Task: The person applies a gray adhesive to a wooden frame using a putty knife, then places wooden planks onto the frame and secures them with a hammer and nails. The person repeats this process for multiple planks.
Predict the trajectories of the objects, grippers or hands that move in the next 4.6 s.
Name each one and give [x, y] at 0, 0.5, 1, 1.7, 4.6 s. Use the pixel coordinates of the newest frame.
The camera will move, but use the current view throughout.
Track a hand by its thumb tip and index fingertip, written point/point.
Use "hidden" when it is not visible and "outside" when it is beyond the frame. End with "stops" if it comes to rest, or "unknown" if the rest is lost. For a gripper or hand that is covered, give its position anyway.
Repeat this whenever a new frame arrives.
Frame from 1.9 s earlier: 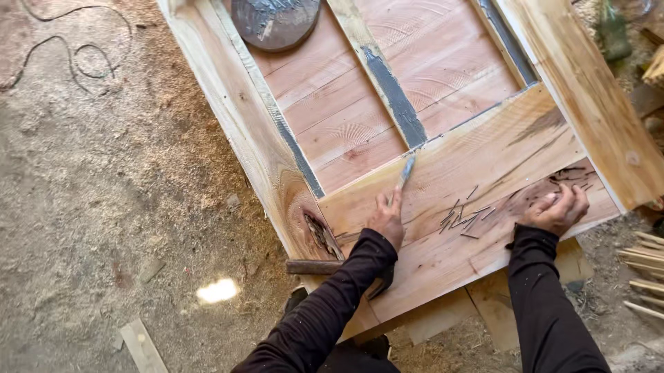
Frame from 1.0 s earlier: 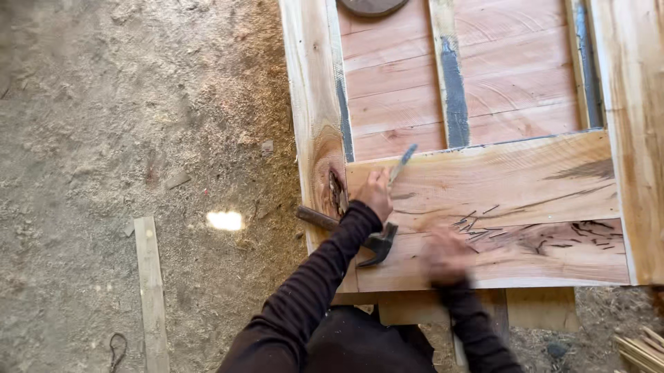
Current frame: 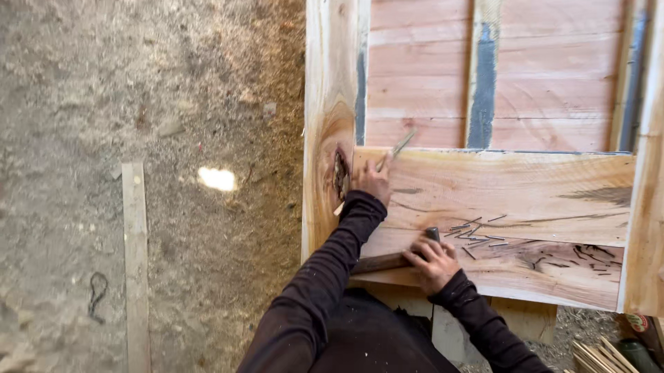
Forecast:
thin wooden spreader stick: [376, 171] [365, 198] [359, 168] [404, 159] [303, 127]
left hand: [377, 185]/[384, 164] [363, 200]/[372, 172] [358, 189]/[359, 161] [417, 164]/[433, 148] [339, 137]/[339, 135]
right hand: [421, 270]/[408, 249] [594, 186]/[587, 169] [590, 191]/[584, 173] [592, 189]/[590, 180] unknown

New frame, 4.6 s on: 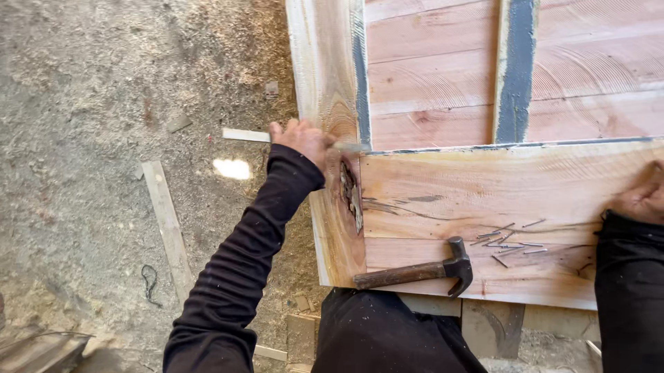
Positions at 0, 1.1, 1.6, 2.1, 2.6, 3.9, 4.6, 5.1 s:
thin wooden spreader stick: [296, 141] [381, 147] [473, 148] [509, 152] outside outside stops
left hand: [337, 150]/[338, 145] [395, 147]/[409, 146] [487, 154]/[495, 149] [514, 155]/[537, 142] outside outside outside outside

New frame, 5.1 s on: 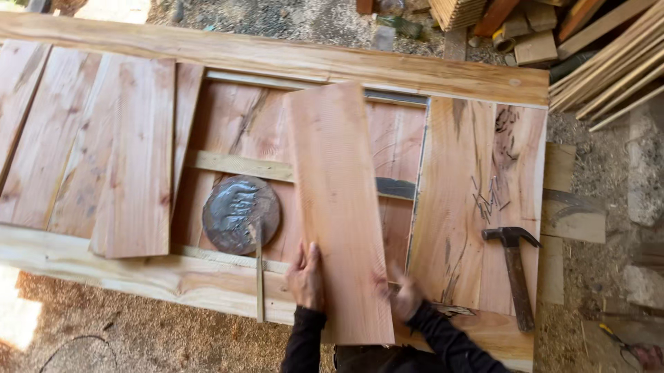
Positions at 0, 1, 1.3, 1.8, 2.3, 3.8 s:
claw hammer: [517, 275] [517, 275] [517, 275] [517, 275] [475, 262] [375, 282]
pinkish wooden plank: [338, 212] [386, 190] [385, 186] [391, 175] stops
left hand: [311, 247]/[303, 239] [356, 211]/[344, 208] [357, 212]/[343, 208] [345, 212]/[335, 204] [454, 289]/[449, 280] [376, 290]/[371, 278]
right hand: [387, 278]/[390, 249] [413, 212]/[418, 190] [414, 213]/[421, 188] [458, 231]/[478, 217] [466, 279]/[467, 282] [393, 240]/[442, 209]

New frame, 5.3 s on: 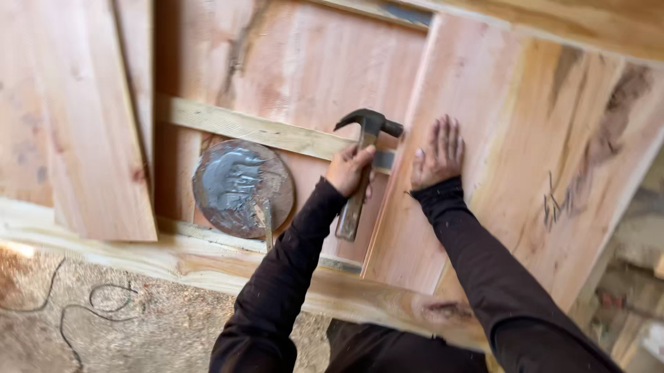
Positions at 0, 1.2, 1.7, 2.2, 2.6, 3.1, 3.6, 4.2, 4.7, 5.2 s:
claw hammer: [360, 171] [386, 308] [420, 300] [461, 250] [466, 231] [412, 240] [490, 234] [451, 235] [475, 225] [402, 283]
small metal nail: hidden [532, 159] [475, 155] [466, 155] [465, 158] hidden hidden hidden hidden hidden
left hand: [367, 148]/[367, 157] [394, 310]/[375, 295] [423, 283]/[405, 265] [469, 244]/[434, 220] [473, 220]/[440, 197] [455, 228]/[422, 216] [479, 225]/[446, 206] [471, 227]/[455, 219] [465, 218]/[453, 202] [407, 277]/[391, 263]
right hand: [420, 151]/[438, 121] [528, 162]/[534, 158] [478, 156]/[476, 153] [469, 154]/[467, 154] [470, 157]/[467, 157] [459, 199]/[481, 140] [454, 194]/[489, 137] [448, 191]/[485, 135] [460, 182]/[506, 152] [555, 174]/[562, 174]

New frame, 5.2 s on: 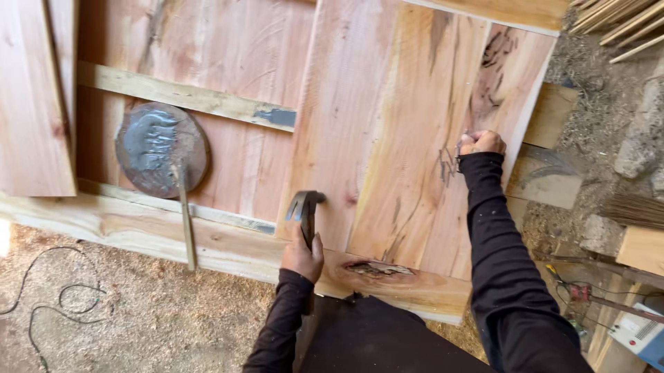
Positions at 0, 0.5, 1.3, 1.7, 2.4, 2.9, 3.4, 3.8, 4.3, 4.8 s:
claw hammer: [307, 236] [295, 234] [271, 133] [247, 133] [219, 155] [289, 114] [296, 151] [291, 118] [308, 155] [217, 96]
small metal nail: [464, 135] [386, 119] [315, 116] [309, 115] hidden hidden hidden hidden hidden hidden
left hand: [318, 235]/[305, 222] [304, 238]/[290, 221] [285, 144]/[257, 126] [263, 139]/[244, 127] [251, 160]/[229, 144] [291, 106]/[280, 88] [303, 142]/[306, 130] [294, 116]/[286, 101] [313, 142]/[292, 122] [248, 134]/[200, 93]
right hand: [467, 136]/[474, 137] [393, 114]/[396, 103] [312, 110]/[310, 107] [316, 103]/[311, 97] [321, 104]/[315, 95] [329, 105]/[321, 91] stops

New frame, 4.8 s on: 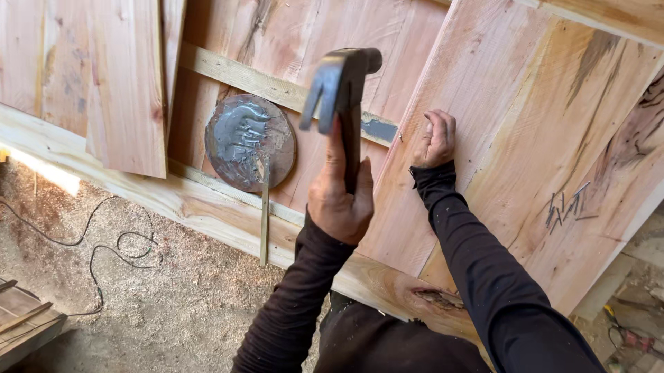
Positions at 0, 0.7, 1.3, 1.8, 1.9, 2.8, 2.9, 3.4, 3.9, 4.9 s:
claw hammer: [348, 130] [360, 143] [387, 163] [362, 199] [387, 177] [326, 293] [313, 293] [281, 295] [308, 282] [320, 265]
small metal nail: hidden hidden hidden hidden hidden [559, 196] [523, 213] [378, 240] [363, 244] hidden
left hand: [369, 170]/[335, 127] [373, 182]/[341, 142] [392, 190]/[371, 155] [391, 203]/[369, 176] [392, 200]/[378, 167] [339, 305]/[328, 304] [327, 306]/[318, 305] [297, 301]/[284, 303] [311, 296]/[309, 256] [329, 295]/[322, 263]
right hand: [433, 127]/[428, 113] [432, 125]/[429, 114] [430, 125]/[426, 113] [427, 127]/[425, 114] [429, 122]/[425, 110] [562, 184]/[561, 185] [534, 206]/[535, 204] [381, 240]/[382, 236] [362, 243]/[364, 242] [375, 245]/[376, 232]

